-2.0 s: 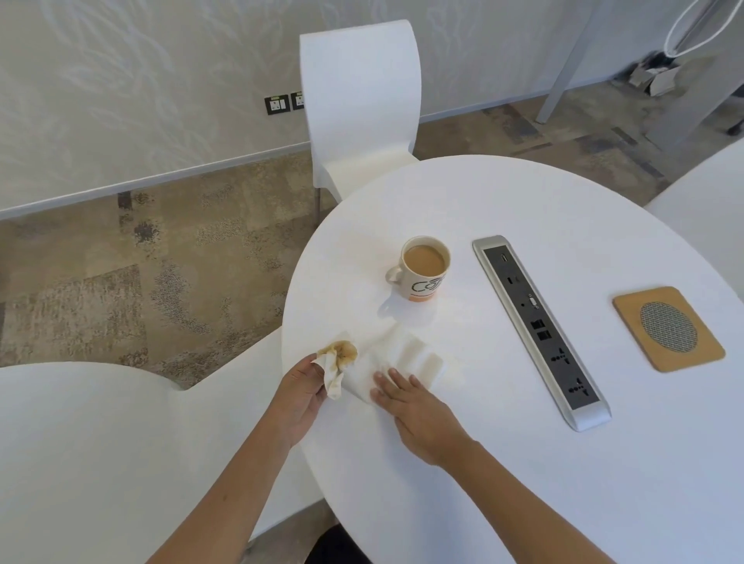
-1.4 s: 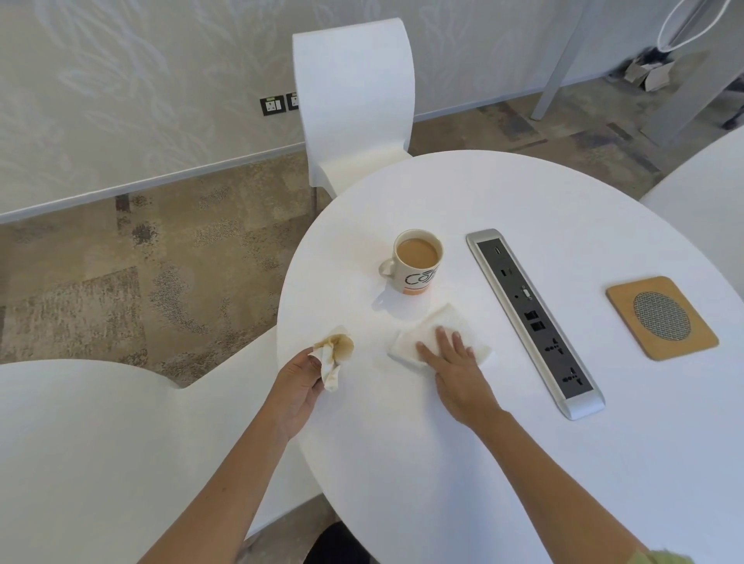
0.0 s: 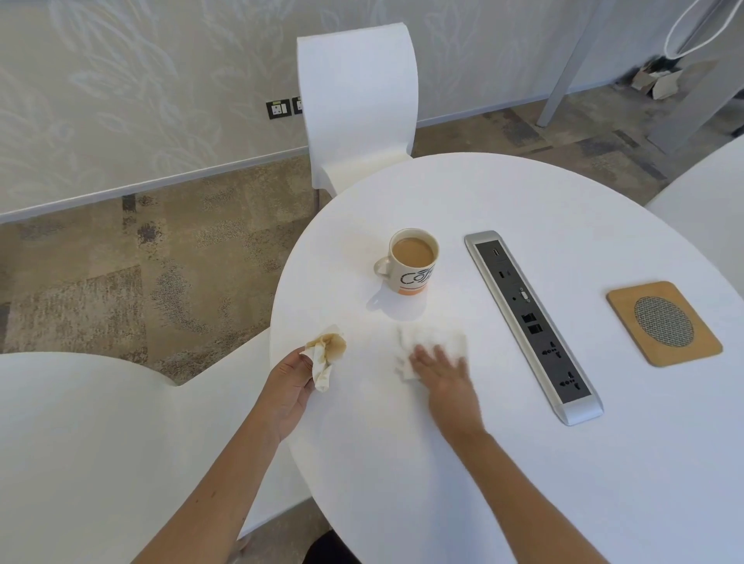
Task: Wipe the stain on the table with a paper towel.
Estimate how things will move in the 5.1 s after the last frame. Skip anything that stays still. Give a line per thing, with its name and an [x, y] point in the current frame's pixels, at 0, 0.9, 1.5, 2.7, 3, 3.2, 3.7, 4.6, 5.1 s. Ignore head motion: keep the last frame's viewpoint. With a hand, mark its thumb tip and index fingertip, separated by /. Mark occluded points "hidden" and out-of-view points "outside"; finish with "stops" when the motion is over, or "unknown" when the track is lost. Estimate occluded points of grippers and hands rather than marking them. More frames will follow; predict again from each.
crumpled brown-stained paper towel: [324, 356] [325, 357] [310, 362] [314, 365] [314, 365] [314, 365] [311, 365] [319, 367] [329, 380]
white paper towel: [431, 351] [425, 368] [414, 312] [374, 393] [382, 403] [441, 368] [458, 317] [456, 359] [406, 431]
left hand: [323, 358]/[334, 350] [322, 357]/[338, 352] [316, 360]/[329, 356] [316, 356]/[324, 381] [320, 368]/[324, 368] [318, 361]/[329, 358] [317, 364]/[323, 356] [311, 360]/[329, 351] [324, 375]/[340, 364]
right hand: [443, 393]/[416, 362] [437, 404]/[415, 385] [420, 336]/[401, 309] [387, 443]/[363, 412] [400, 433]/[376, 422] [467, 407]/[439, 374] [460, 348]/[440, 310] [467, 389]/[436, 357] [412, 453]/[391, 437]

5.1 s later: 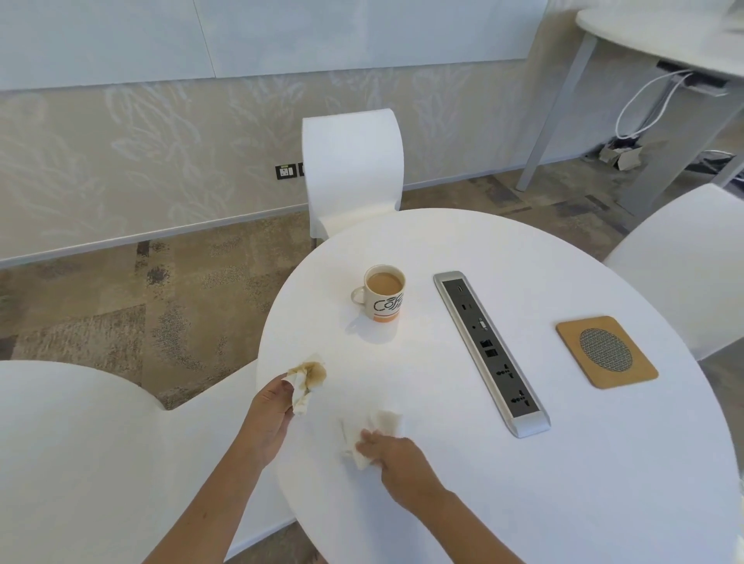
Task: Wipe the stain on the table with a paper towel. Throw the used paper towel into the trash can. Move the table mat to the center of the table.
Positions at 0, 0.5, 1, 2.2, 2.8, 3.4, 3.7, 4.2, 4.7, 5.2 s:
crumpled brown-stained paper towel: [305, 383] [419, 376] hidden hidden hidden hidden hidden hidden hidden hidden
white paper towel: [371, 436] [442, 374] [458, 336] [506, 307] outside outside outside outside outside hidden
left hand: [300, 379]/[315, 369] [393, 360]/[390, 364] [434, 309]/[434, 319] [491, 277]/[490, 282] outside outside outside [646, 552]/[643, 507] [652, 561]/[636, 508] [638, 471]/[625, 479]
right hand: [375, 455]/[358, 442] [454, 370]/[436, 346] [454, 326]/[451, 285] [507, 316]/[514, 281] outside outside outside outside outside outside

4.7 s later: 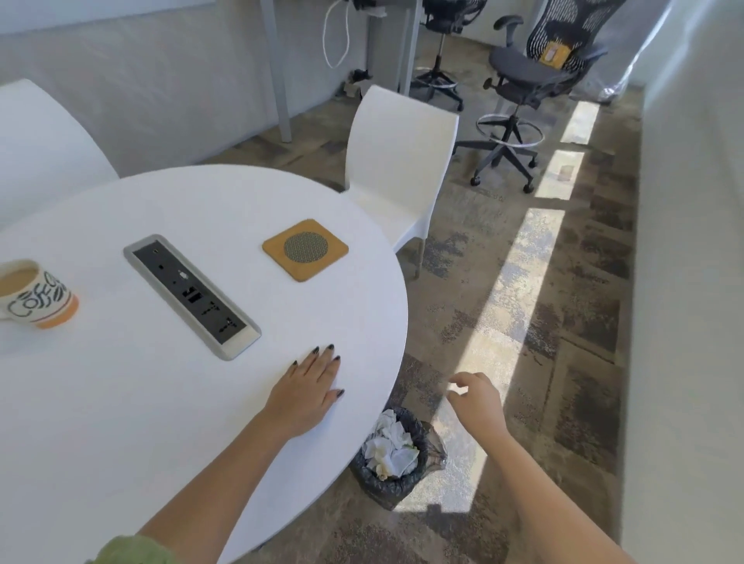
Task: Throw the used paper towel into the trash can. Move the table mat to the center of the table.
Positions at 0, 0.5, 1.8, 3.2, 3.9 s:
square wooden table mat with round mesh center: [306, 249] [306, 249] [304, 246] [55, 376] [56, 387]
left hand: [340, 388]/[334, 356] [295, 329]/[292, 340] [293, 285]/[286, 263] [3, 439]/[5, 444] outside
right hand: [451, 392]/[449, 377] [386, 304]/[384, 304] [337, 246]/[338, 246] [110, 366]/[108, 362] [122, 376]/[127, 368]

